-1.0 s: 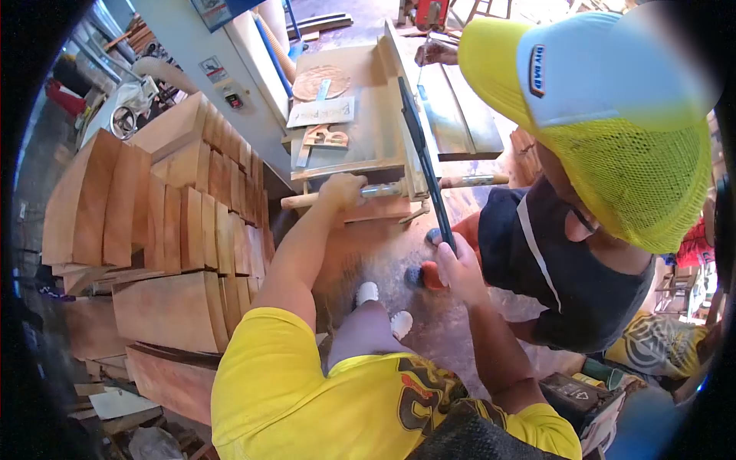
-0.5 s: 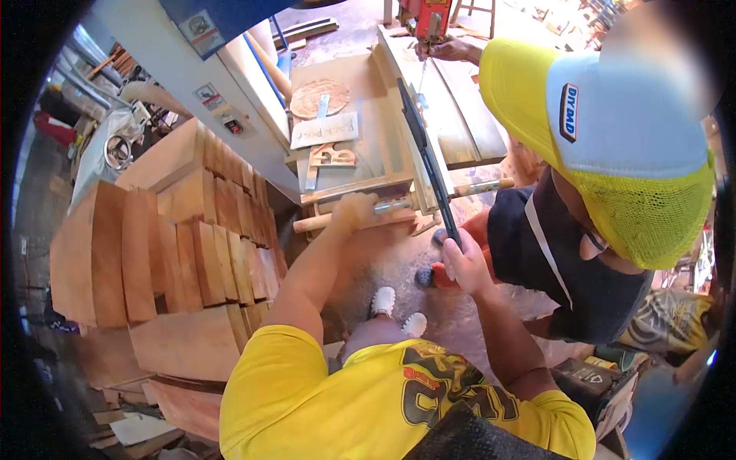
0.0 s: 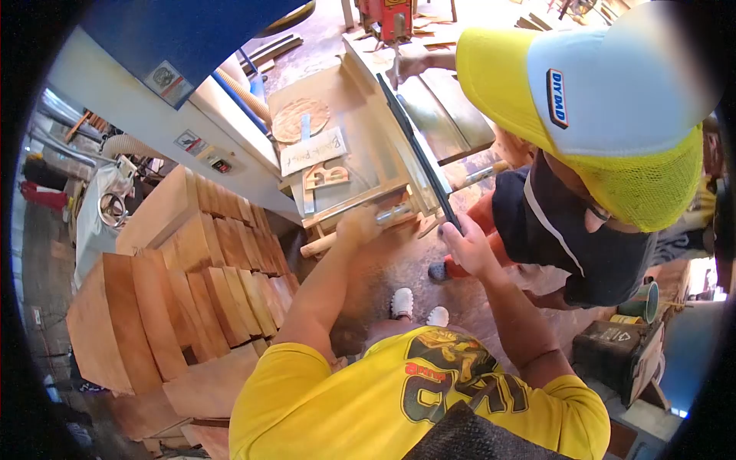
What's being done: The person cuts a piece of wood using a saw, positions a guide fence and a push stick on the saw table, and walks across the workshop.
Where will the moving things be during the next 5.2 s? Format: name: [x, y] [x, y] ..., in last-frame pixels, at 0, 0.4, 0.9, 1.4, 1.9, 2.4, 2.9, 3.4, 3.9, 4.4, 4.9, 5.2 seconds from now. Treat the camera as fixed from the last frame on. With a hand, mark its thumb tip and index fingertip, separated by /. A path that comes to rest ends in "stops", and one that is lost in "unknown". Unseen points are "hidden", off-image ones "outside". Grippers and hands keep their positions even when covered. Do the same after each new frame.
dark blue push stick: [419, 149] [417, 145] [417, 155] [391, 166] [374, 158] stops
wooden guide fence: [394, 127] [394, 124] [395, 127] [395, 126] [396, 124] [395, 130] [395, 126] [397, 125] [390, 120] [387, 115] stops
right hand: [444, 225]/[441, 227] [443, 220]/[440, 225] [440, 223]/[439, 223] [411, 225]/[418, 218] [392, 295]/[377, 281] [464, 454]/[444, 451] [428, 249]/[435, 225] [438, 231]/[443, 215] [418, 200]/[425, 189] [401, 181]/[411, 181] [407, 176]/[414, 178] [407, 176]/[415, 179]

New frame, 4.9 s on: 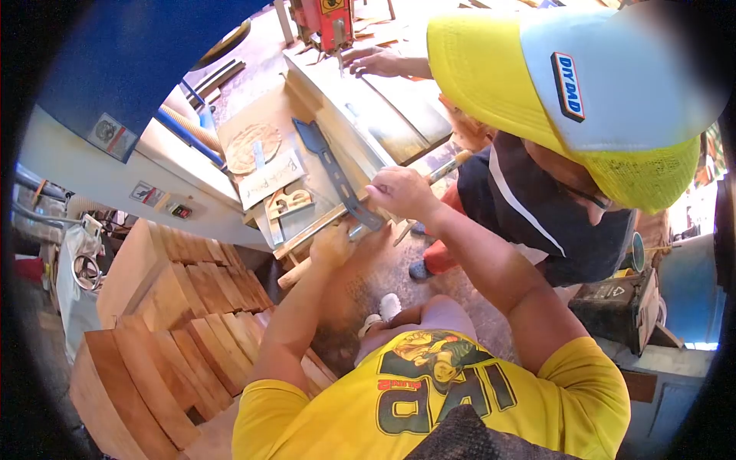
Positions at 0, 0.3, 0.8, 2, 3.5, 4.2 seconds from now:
wooden guide fence: [339, 124] [340, 124] [342, 125] [342, 128] [345, 158] [345, 158]
left hand: [355, 240]/[347, 225] [355, 242]/[346, 229] [354, 240]/[348, 225] [358, 241]/[349, 230] [394, 423]/[398, 388] outside
right hand: [370, 188]/[378, 189] [370, 189]/[379, 190] [373, 187]/[380, 188] [374, 190]/[382, 191] [407, 394]/[387, 387] outside

